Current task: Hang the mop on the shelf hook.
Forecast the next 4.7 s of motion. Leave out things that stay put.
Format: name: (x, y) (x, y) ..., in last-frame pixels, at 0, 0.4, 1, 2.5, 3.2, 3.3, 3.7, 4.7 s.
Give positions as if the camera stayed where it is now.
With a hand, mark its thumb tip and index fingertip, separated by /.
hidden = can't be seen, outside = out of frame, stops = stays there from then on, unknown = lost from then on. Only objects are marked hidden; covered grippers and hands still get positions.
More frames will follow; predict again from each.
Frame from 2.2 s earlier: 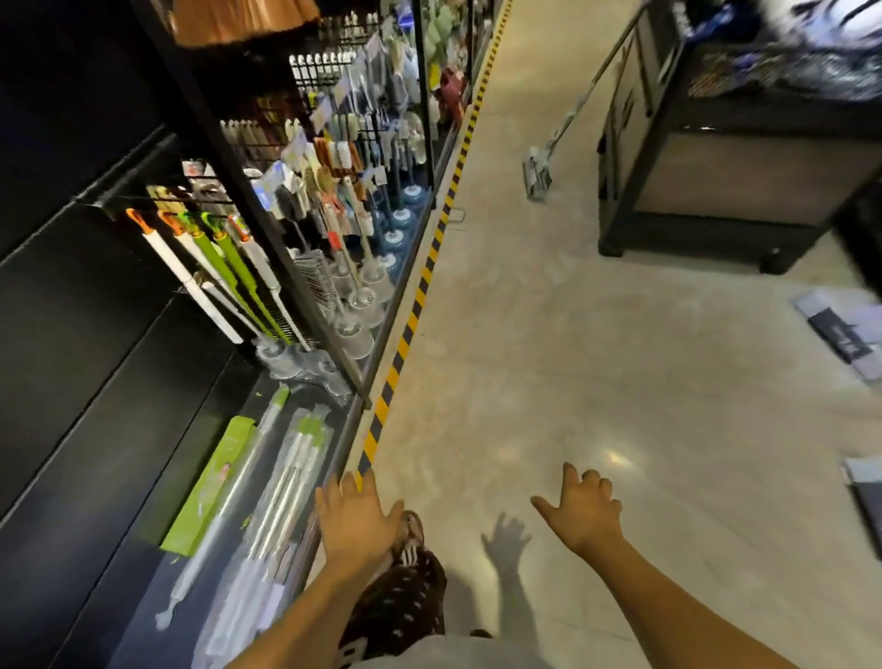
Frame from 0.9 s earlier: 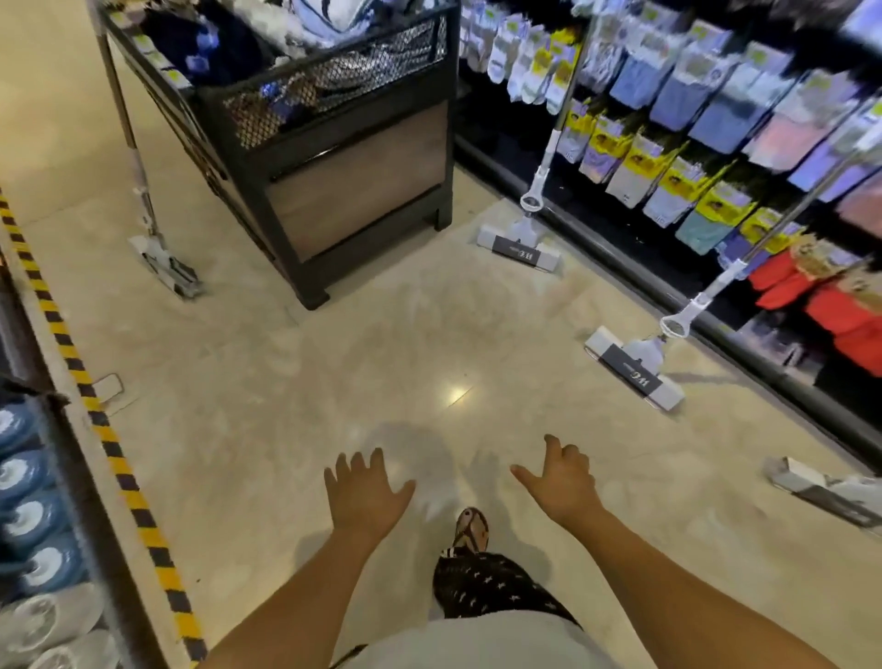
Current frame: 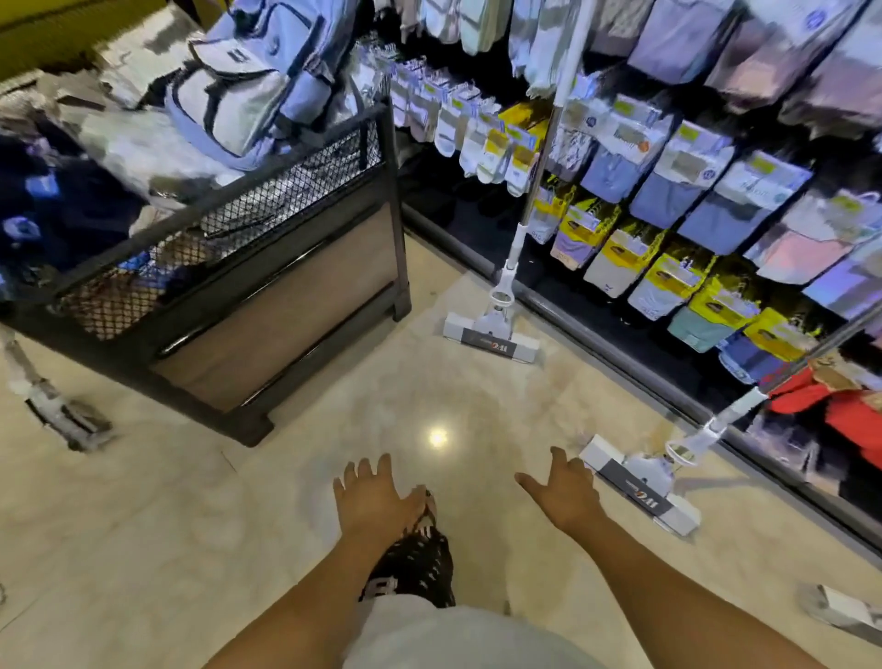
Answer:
white sponge mop with steel pole: (531, 207) (531, 207) (531, 207) (505, 238) (439, 249) (417, 276) (341, 416) outside
left hand: (422, 469)/(384, 437) (448, 323)/(420, 300) (549, 128)/(524, 117) (568, 41)/(568, 27) outside (419, 20)/(402, 18) (294, 209)/(272, 212) unknown
right hand: (516, 457)/(555, 437) (517, 321)/(550, 315) (594, 120)/(610, 122) (540, 102)/(543, 105) (437, 111)/(423, 104) (413, 139)/(397, 134) (315, 327)/(299, 335) outside

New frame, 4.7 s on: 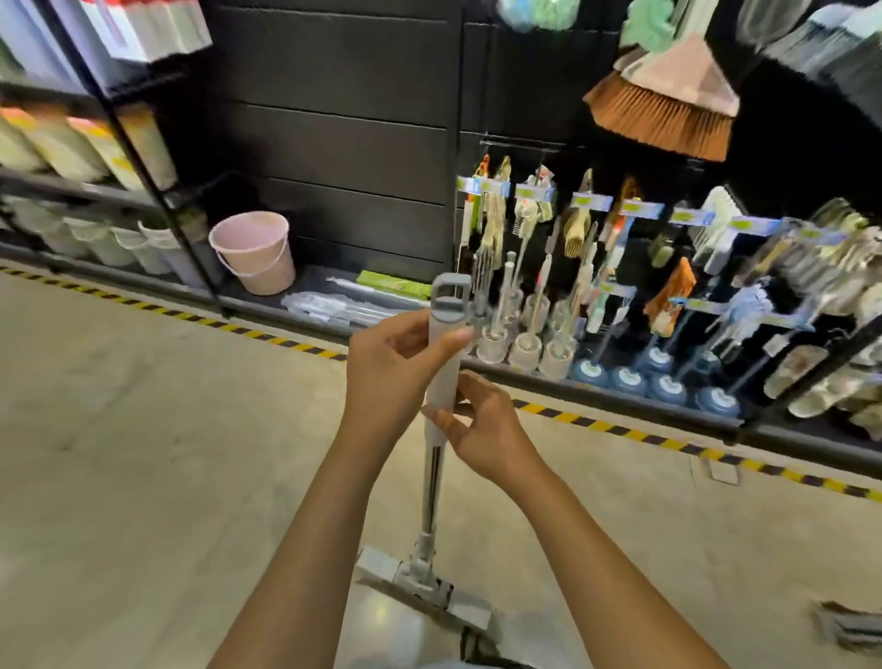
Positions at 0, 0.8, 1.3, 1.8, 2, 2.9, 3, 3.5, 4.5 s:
white sponge mop with steel pole: (433, 483) (359, 360) (282, 295) (264, 183) (271, 123) outside outside outside outside
left hand: (465, 331)/(464, 325) (332, 228)/(324, 212) (257, 166)/(248, 149) (240, 24)/(233, 17) outside outside outside outside outside
right hand: (427, 403)/(430, 381) (332, 304)/(332, 293) (261, 238)/(258, 219) (241, 105)/(239, 90) (239, 33)/(238, 24) outside outside outside outside

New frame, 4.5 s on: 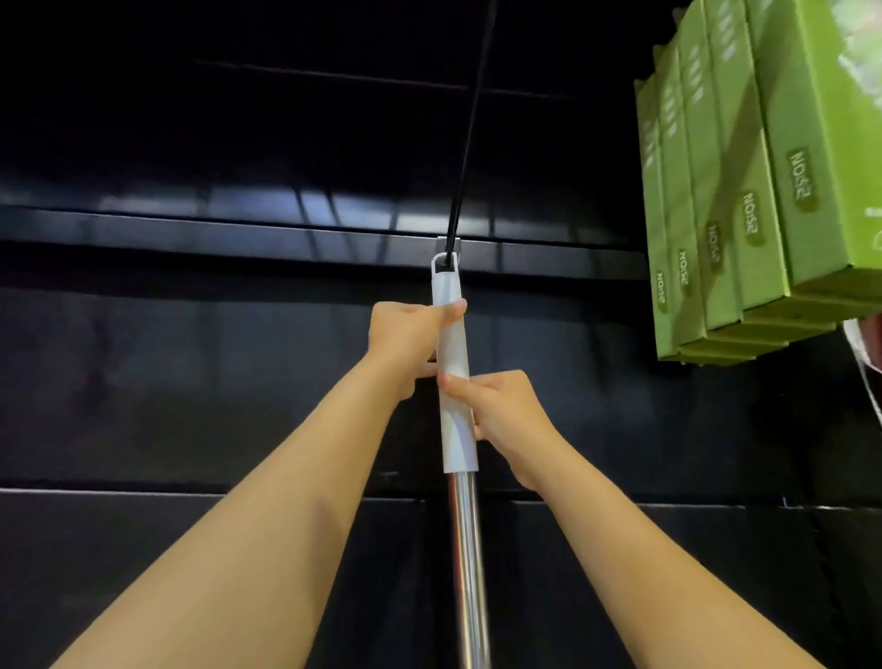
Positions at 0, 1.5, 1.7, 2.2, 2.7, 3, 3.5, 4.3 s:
white sponge mop with steel pole: (470, 593) outside outside outside outside outside outside hidden
left hand: (465, 304)/(450, 317) outside/(533, 568) outside/(576, 598) unknown
right hand: (439, 375)/(441, 404) outside outside unknown

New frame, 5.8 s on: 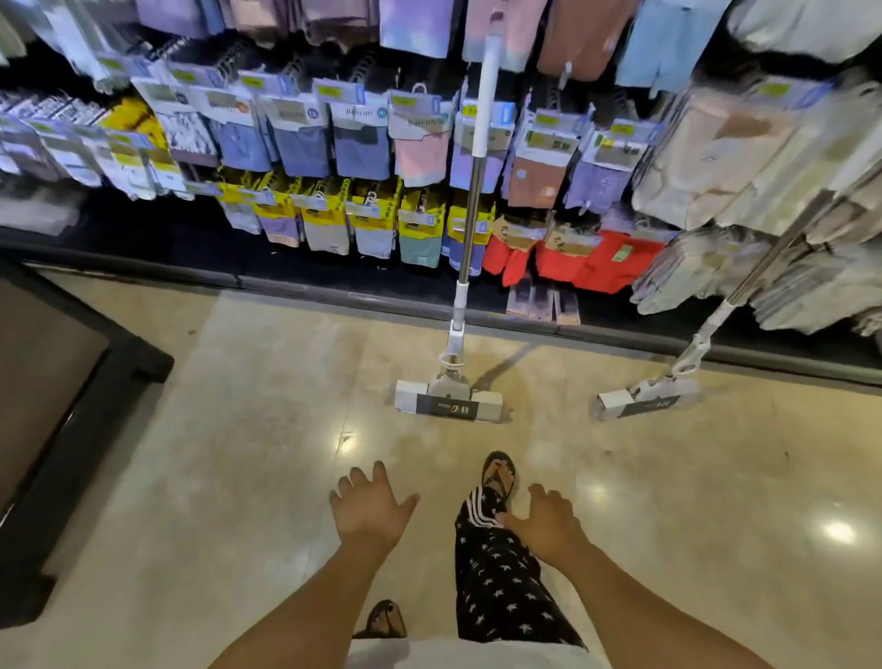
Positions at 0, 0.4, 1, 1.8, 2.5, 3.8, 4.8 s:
white sponge mop with steel pole: (466, 262) (466, 262) (466, 262) (469, 267) (476, 289) (518, 665) outside
left hand: (420, 479)/(379, 452) (495, 321)/(456, 304) (485, 165)/(455, 159) (490, 138)/(487, 133) (511, 174)/(514, 157) outside unknown
right hand: (497, 497)/(531, 468) (562, 332)/(584, 331) (511, 143)/(526, 144) (485, 84)/(489, 82) (508, 105)/(522, 91) outside unknown

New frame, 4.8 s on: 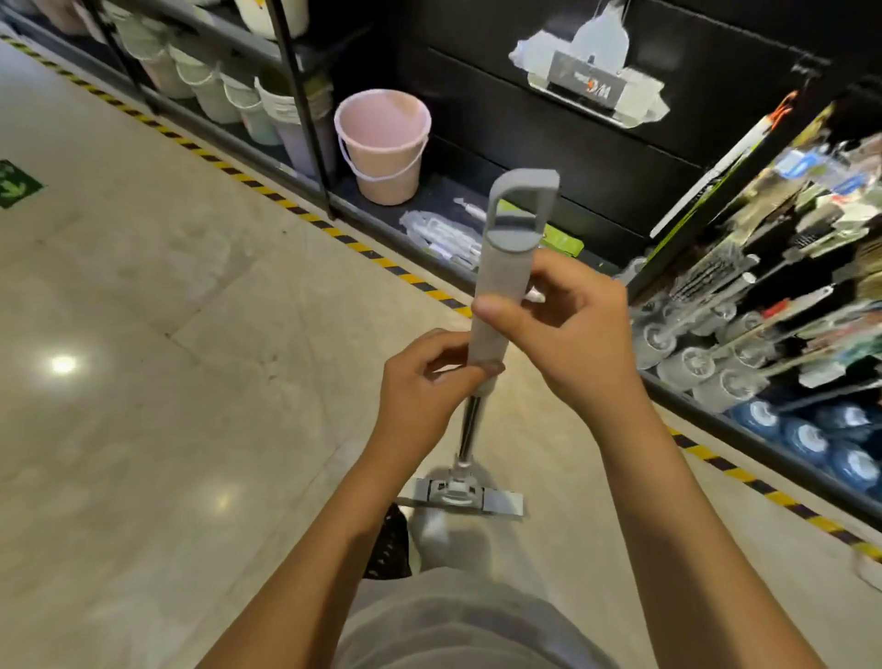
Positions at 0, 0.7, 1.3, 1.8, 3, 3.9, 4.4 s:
white sponge mop with steel pole: (473, 414) (435, 259) outside outside outside outside outside
left hand: (492, 358)/(487, 336) (458, 134)/(457, 114) outside outside outside outside outside
right hand: (463, 288)/(484, 254) (456, 9)/(467, 6) outside outside unknown

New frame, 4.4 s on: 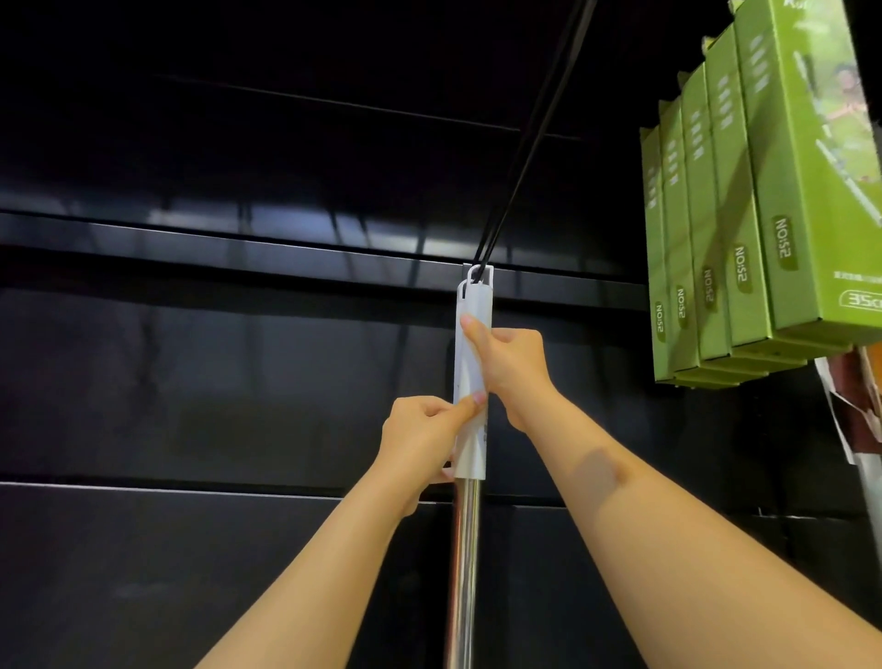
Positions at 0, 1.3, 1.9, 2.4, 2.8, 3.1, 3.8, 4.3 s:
white sponge mop with steel pole: (464, 586) outside outside outside outside outside outside hidden
left hand: (482, 393)/(471, 425) (465, 452)/(400, 453) (623, 592)/(465, 488) outside unknown
right hand: (465, 318)/(464, 353) (532, 438)/(577, 427) (820, 615)/(817, 524) outside unknown

